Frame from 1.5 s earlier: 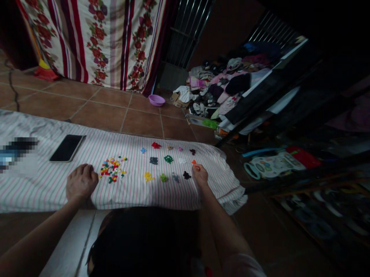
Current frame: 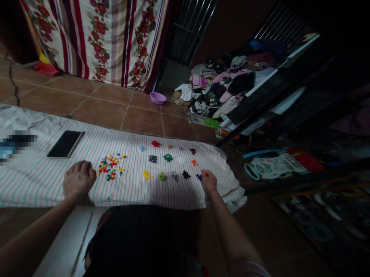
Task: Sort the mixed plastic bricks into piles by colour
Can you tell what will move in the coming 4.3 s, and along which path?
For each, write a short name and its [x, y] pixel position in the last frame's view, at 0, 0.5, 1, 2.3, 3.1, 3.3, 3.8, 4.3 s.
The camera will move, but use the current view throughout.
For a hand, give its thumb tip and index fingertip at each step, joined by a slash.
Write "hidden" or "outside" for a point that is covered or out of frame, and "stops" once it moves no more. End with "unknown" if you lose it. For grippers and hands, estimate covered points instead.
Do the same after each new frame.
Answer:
small pink plastic brick: hidden hidden hidden hidden hidden [120, 171] [120, 170] [148, 158]
right hand: [204, 174]/[201, 171] [202, 179]/[197, 174] [196, 178]/[194, 174] [167, 165]/[164, 163] [122, 175]/[118, 172] [121, 174]/[118, 171] [122, 172]/[121, 170] [148, 161]/[147, 159]

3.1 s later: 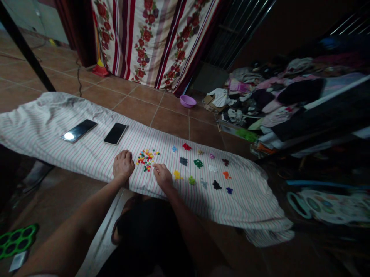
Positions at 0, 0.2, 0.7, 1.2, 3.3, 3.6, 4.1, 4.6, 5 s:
small pink plastic brick: hidden [154, 166] [155, 166] [181, 160] hidden hidden hidden hidden hidden
right hand: [155, 170]/[152, 166] [154, 169]/[152, 166] [156, 167]/[155, 165] [180, 163]/[179, 161] unknown

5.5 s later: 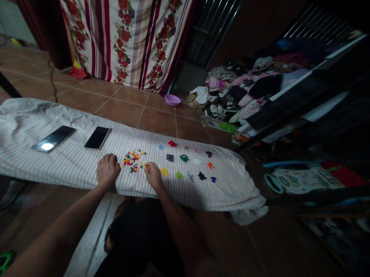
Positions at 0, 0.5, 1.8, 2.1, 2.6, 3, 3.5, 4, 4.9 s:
small yellow plastic brick: [144, 166] [162, 169] hidden hidden hidden hidden hidden hidden hidden
right hand: [146, 168]/[143, 167] [163, 171]/[161, 169] [162, 171]/[159, 168] [162, 171]/[159, 167] [161, 171]/[159, 167] [148, 171]/[145, 165] [145, 158]/[141, 154] [137, 153]/[132, 150] [131, 158]/[129, 158]

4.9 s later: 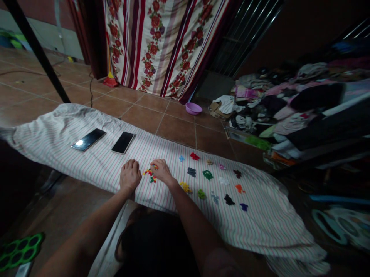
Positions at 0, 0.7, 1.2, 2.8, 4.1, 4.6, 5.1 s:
pile of mixed-colour plastic bricks: [153, 172] [154, 170] [157, 167] stops
left hand: [137, 169]/[139, 164] [137, 168]/[139, 163] [137, 168]/[139, 163] [137, 169]/[139, 164] [141, 165]/[142, 163] [140, 168]/[141, 168] [140, 172]/[142, 170]
right hand: [151, 166]/[149, 167] [151, 166]/[148, 165] [146, 178]/[146, 168] unknown

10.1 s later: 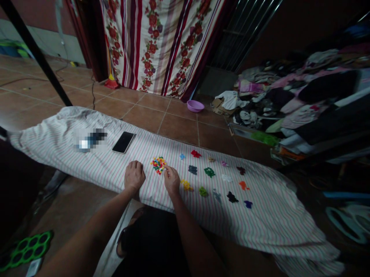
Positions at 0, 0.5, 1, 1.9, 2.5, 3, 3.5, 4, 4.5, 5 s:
bunch of small white plastic bricks: [166, 170] [164, 171] [165, 169] [166, 170] [166, 169] [192, 172] [218, 175] [228, 180] [225, 178] hidden

